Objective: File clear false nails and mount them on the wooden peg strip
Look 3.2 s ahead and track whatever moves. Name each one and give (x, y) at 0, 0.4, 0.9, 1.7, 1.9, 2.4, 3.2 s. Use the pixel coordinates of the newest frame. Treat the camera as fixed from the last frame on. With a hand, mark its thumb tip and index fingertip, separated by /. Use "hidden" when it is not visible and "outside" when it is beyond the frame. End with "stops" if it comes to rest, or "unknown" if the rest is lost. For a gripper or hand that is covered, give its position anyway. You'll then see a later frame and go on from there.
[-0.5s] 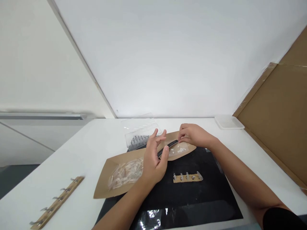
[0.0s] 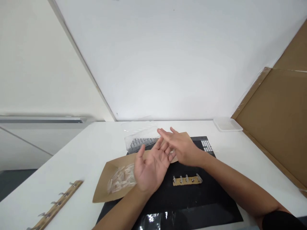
left hand: (146, 142)/(164, 130) (124, 143)/(155, 131) (124, 141)/(155, 130) (124, 140)/(154, 128) (125, 142)/(157, 127) (124, 142)/(161, 127) (164, 145)/(161, 129)
right hand: (169, 147)/(158, 131) (157, 192)/(147, 151) (152, 198)/(145, 155) (167, 169)/(157, 147) (165, 169)/(153, 148) (171, 155)/(160, 150) (180, 133)/(179, 133)

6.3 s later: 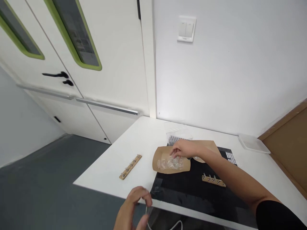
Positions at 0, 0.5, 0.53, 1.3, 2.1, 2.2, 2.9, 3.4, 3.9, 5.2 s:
clear false nail: hidden (186, 154) (187, 153) (186, 151) (197, 150) (198, 150) (199, 150) (202, 153) (198, 153) (162, 153)
right hand: (175, 157)/(172, 157) (187, 159)/(184, 153) (187, 159)/(184, 152) (188, 155)/(185, 152) (200, 150)/(197, 149) (202, 150)/(200, 148) (208, 152)/(204, 151) (208, 153)/(205, 153) (206, 154)/(201, 154) (219, 145)/(208, 137)

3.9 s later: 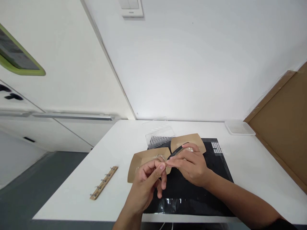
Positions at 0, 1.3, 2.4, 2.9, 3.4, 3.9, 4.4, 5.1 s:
clear false nail: (165, 162) (135, 163) (137, 167) (138, 163) (141, 162) (144, 164) (147, 164) (154, 159)
left hand: (165, 164)/(164, 176) (133, 166)/(134, 166) (135, 166)/(134, 169) (137, 163)/(136, 165) (140, 163)/(140, 160) (143, 166)/(145, 161) (145, 165)/(143, 167) (154, 159)/(151, 161)
right hand: (176, 160)/(166, 164) (194, 143)/(180, 137) (201, 147)/(194, 132) (202, 155)/(198, 144) (201, 154)/(199, 147) (201, 156)/(198, 143) (204, 178)/(196, 159) (204, 184)/(202, 167)

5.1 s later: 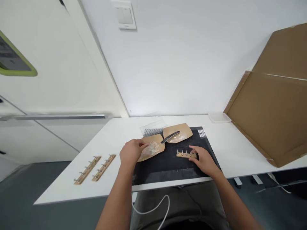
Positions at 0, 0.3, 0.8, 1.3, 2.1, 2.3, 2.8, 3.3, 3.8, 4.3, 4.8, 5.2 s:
black nail file: (170, 136) (170, 136) (170, 136) (170, 136) (170, 136) (170, 136) (170, 136) (170, 136) (173, 133) (177, 130) stops
wooden peg strip: (186, 155) (211, 149) (232, 143) stops
clear false nail: (149, 144) (157, 138) (177, 129) (179, 129) (183, 128) (183, 129) (180, 131) (180, 131) (184, 129) (183, 131) stops
left hand: (148, 143)/(145, 146) (157, 137)/(153, 140) (178, 128)/(173, 132) (181, 125)/(179, 132) (177, 131)/(182, 125) (180, 133)/(184, 128) (179, 132)/(181, 131) (179, 132)/(181, 133) (172, 138)/(169, 136) (175, 132)/(175, 134) (179, 131)/(180, 136) (178, 132)/(180, 135)
right hand: (191, 159)/(189, 146) (216, 151)/(217, 142) (226, 142)/(230, 136) (177, 132)/(176, 129) (184, 126)/(186, 130) (184, 126)/(186, 131) (180, 132)/(183, 133) (181, 131)/(181, 134) (184, 129)/(186, 132) stops

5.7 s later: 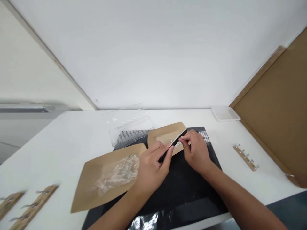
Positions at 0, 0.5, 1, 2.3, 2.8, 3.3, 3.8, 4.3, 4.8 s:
clear false nail: (179, 139) (181, 138) (176, 142) (173, 141) (172, 144) (172, 143) (175, 141) (174, 146) (178, 148)
left hand: (172, 147)/(175, 148) (173, 148)/(177, 148) (172, 147)/(175, 148) (169, 147)/(174, 147) (169, 147)/(174, 149) (168, 147)/(173, 147) (169, 146)/(172, 144) (168, 148)/(174, 146) (175, 153)/(178, 148)
right hand: (181, 139)/(182, 143) (184, 138)/(182, 140) (179, 142)/(179, 148) (178, 136)/(181, 145) (177, 137)/(180, 145) (176, 137)/(179, 147) (177, 140)/(179, 146) (178, 147)/(178, 142) (180, 150)/(181, 146)

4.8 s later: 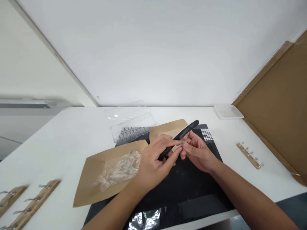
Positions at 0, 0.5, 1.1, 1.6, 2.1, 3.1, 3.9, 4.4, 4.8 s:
clear false nail: (182, 143) (180, 143) (182, 145) (183, 140) (180, 140) (180, 140) (178, 141) (181, 135) (177, 141)
left hand: (179, 148)/(182, 143) (177, 145)/(179, 145) (180, 144)/(181, 146) (176, 145)/(180, 137) stops
right hand: (184, 144)/(185, 141) (181, 145)/(182, 142) (184, 145)/(183, 146) (185, 140)/(185, 140) (182, 140)/(184, 145) (183, 137)/(185, 143) (181, 135)/(184, 141) stops

